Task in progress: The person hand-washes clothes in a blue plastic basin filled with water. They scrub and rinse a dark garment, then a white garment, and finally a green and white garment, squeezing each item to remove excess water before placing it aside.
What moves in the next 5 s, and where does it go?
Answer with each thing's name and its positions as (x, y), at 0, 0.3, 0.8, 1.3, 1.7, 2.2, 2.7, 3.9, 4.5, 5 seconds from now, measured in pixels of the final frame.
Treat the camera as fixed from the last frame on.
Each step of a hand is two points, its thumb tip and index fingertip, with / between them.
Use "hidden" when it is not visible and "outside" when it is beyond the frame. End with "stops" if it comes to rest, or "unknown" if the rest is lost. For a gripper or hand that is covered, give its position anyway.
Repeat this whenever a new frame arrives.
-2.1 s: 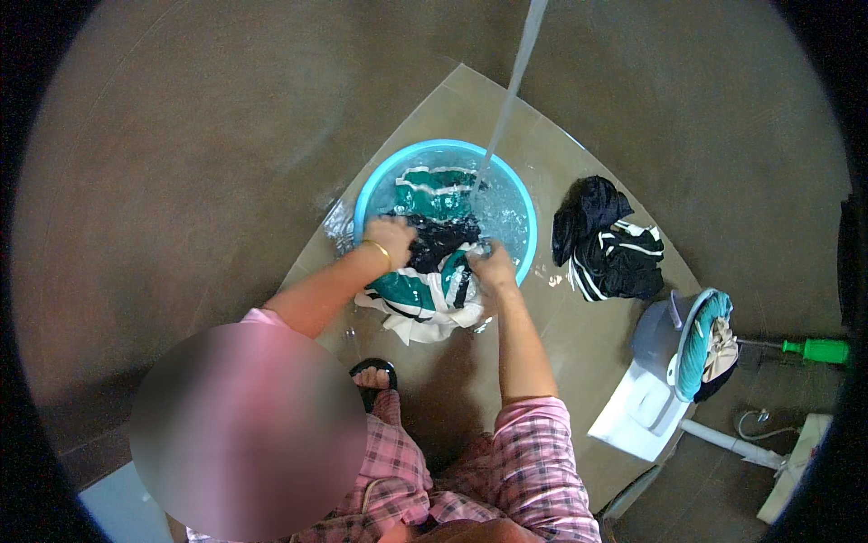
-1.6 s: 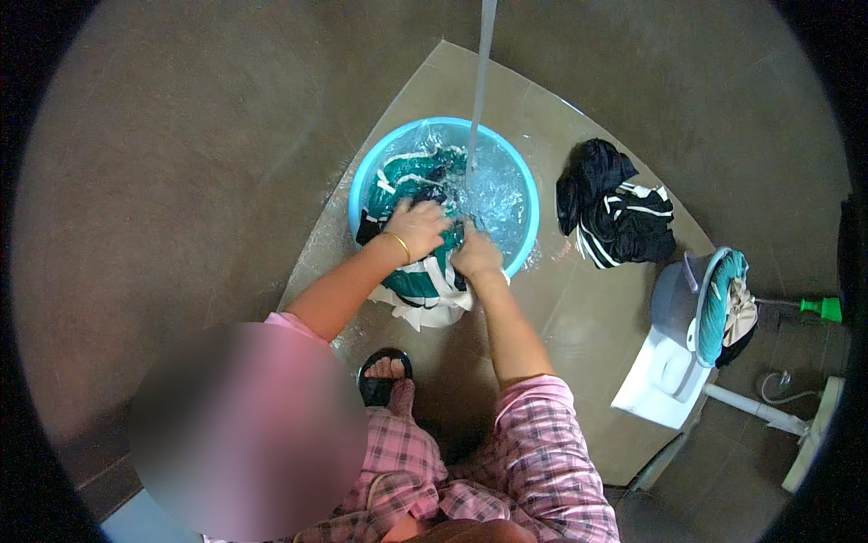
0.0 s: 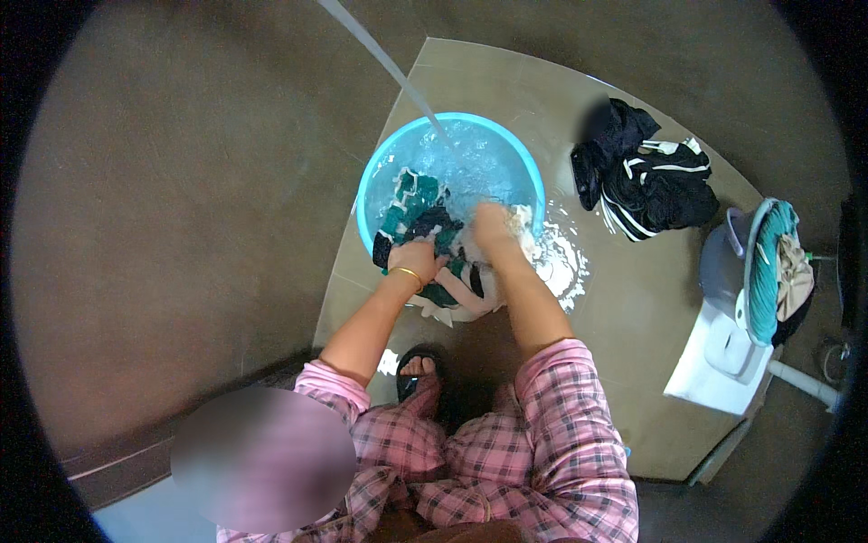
black, green and cream striped shirt: (439, 255) (438, 252) (428, 262) (397, 221) (359, 206) (441, 228) (439, 235) (434, 259) (437, 250) (433, 251)
left hand: (447, 261)/(427, 251) (420, 271)/(413, 261) (420, 212)/(398, 204) (288, 124)/(292, 128) (252, 54)/(263, 60) (430, 172)/(426, 134) (432, 178)/(431, 175) (449, 203)/(451, 194) (364, 403)/(372, 409) (367, 401)/(371, 403)
right hand: (476, 215)/(477, 204) (486, 195)/(491, 188) (451, 230)/(475, 227) (509, 212)/(506, 214) (437, 281)/(428, 259) (495, 204)/(501, 176) (500, 188)/(479, 188) (482, 211)/(488, 207) (471, 217)/(478, 208) (469, 216)/(474, 209)

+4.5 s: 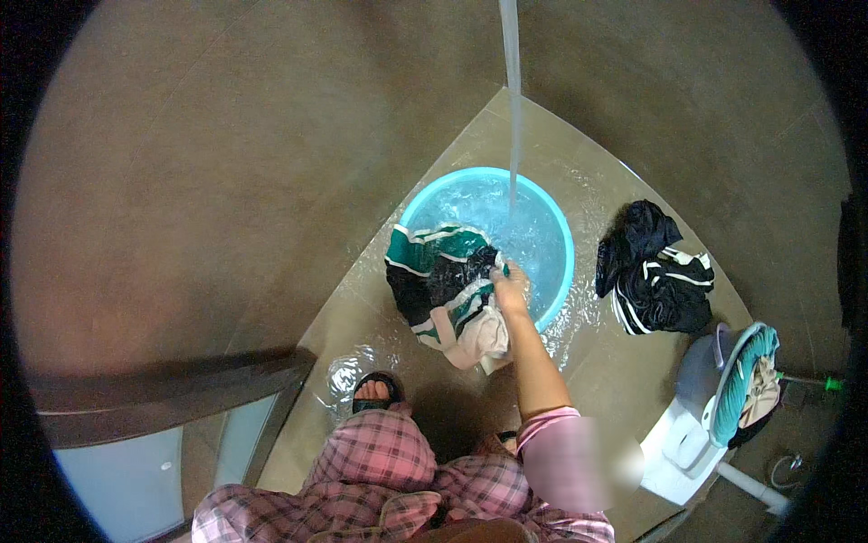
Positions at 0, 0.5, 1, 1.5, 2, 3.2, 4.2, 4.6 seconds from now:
black, green and cream striped shirt: (449, 293) (445, 292) (441, 289) (465, 286) (453, 273) (452, 264) (472, 289) (455, 297)
left hand: (330, 415)/(335, 424) (334, 414)/(337, 417) (335, 414)/(335, 409) (416, 262)/(408, 211) (425, 170)/(419, 155) (203, 508)/(254, 527) (512, 270)/(507, 256) (538, 258)/(522, 258)
right hand: (491, 272)/(498, 265) (488, 270)/(493, 264) (489, 262)/(498, 257) (533, 258)/(522, 253) (529, 261)/(528, 251) (510, 274)/(519, 259) (543, 251)/(517, 243) (521, 253)/(502, 250)

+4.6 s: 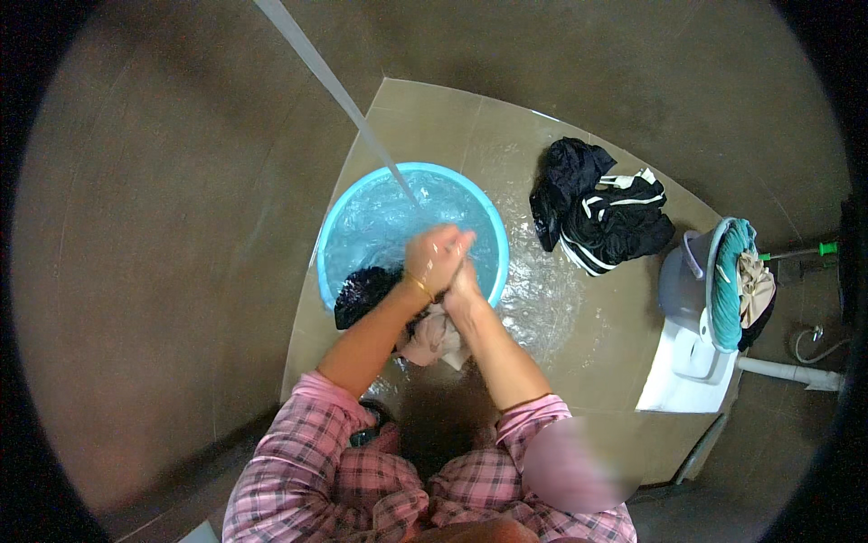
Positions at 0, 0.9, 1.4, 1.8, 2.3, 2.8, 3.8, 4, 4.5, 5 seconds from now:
black, green and cream striped shirt: (397, 305) (397, 299) (418, 276) (399, 302) (415, 293) (410, 288) (423, 254) (428, 243) (431, 286) (425, 278)
left hand: (466, 237)/(451, 243) (478, 298)/(470, 282) (404, 212)/(383, 188) (408, 245)/(404, 227) (423, 206)/(407, 200) (387, 268)/(379, 233) (425, 292)/(403, 240) (431, 293)/(420, 252) (413, 272)/(403, 269) (392, 316)/(361, 291)
right hand: (450, 237)/(430, 240) (469, 239)/(441, 232) (462, 231)/(473, 218) (453, 237)/(442, 235) (456, 225)/(442, 231) (422, 283)/(445, 265) (428, 273)/(417, 241) (429, 282)/(427, 249) (441, 266)/(452, 256) (495, 292)/(507, 289)

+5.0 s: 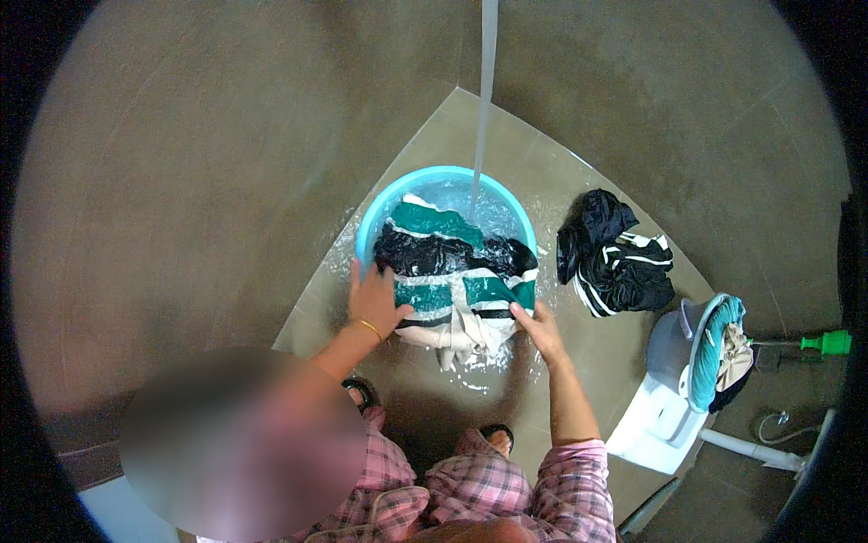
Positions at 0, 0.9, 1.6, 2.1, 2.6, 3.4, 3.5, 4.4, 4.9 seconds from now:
black, green and cream striped shirt: (453, 277) (439, 287) (432, 296) (439, 279) (441, 292) (446, 276) (442, 281) (446, 278) (441, 256)
left hand: (413, 304)/(389, 272) (418, 233)/(425, 206) (497, 296)/(501, 257) (445, 191)/(437, 193) (440, 234)/(438, 211) (447, 219)/(438, 180) (439, 274)/(454, 229) (441, 215)/(436, 203) (355, 255)/(345, 245)
right hand: (513, 306)/(521, 307) (484, 255)/(496, 228) (513, 230)/(472, 233) (493, 219)/(471, 218) (486, 235)/(470, 236) (473, 216)/(496, 190) (454, 277)/(462, 228) (477, 220)/(481, 215) (533, 307)/(544, 309)

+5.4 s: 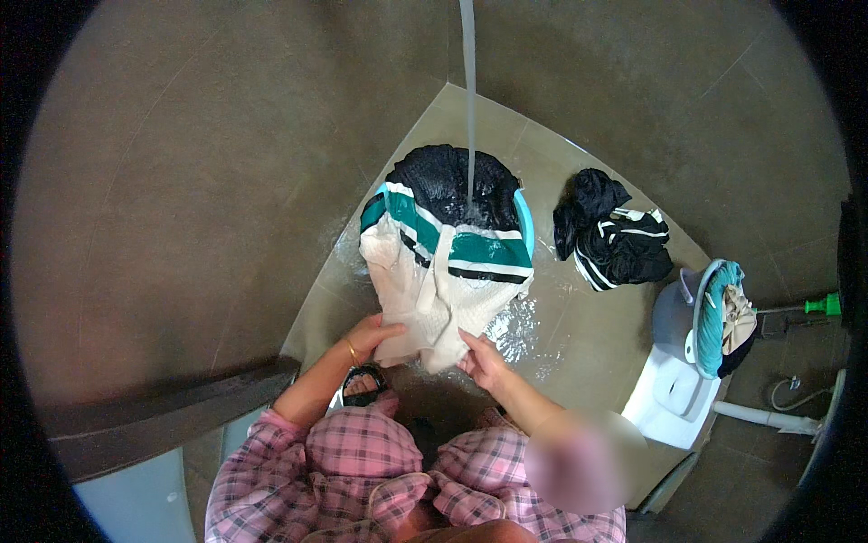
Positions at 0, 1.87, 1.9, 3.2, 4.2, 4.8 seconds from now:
black, green and cream striped shirt: (442, 251) (441, 237) (440, 237) (454, 257) (480, 53) (444, 3)
left hand: (406, 330)/(413, 322) (387, 292)/(358, 243) (387, 292)/(359, 243) (333, 532)/(315, 471) (158, 389)/(170, 295) outside
right hand: (460, 333)/(456, 331) (473, 260)/(482, 244) (471, 264)/(481, 249) (466, 375)/(470, 346) outside/(458, 8) outside

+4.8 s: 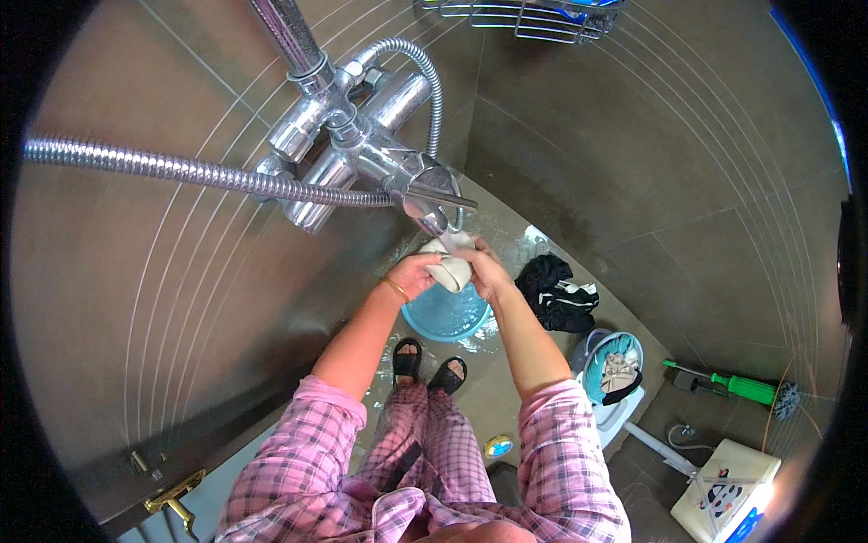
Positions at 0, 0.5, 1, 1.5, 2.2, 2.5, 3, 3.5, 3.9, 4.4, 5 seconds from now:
black, green and cream striped shirt: (449, 265) (456, 280) (441, 269) (439, 267) (439, 267) (447, 266) (459, 255) (450, 249) (450, 247) (453, 262) (464, 268)
left hand: (440, 256)/(447, 250) (464, 261)/(464, 248) (400, 231)/(421, 231) (442, 258)/(442, 240) (422, 290)/(418, 243) (456, 276)/(462, 255) (449, 248)/(450, 238) (456, 276)/(464, 242) (457, 246)/(457, 237) (461, 290)/(449, 248) (416, 252)/(446, 260)
right hand: (454, 249)/(457, 236) (478, 252)/(464, 255) (480, 263)/(478, 257) (442, 239)/(438, 234) (452, 262)/(455, 250) (466, 258)/(467, 255) (507, 255)/(499, 251) (470, 243)/(457, 247) (477, 275)/(499, 247) (424, 262)/(438, 251) (461, 257)/(451, 252)

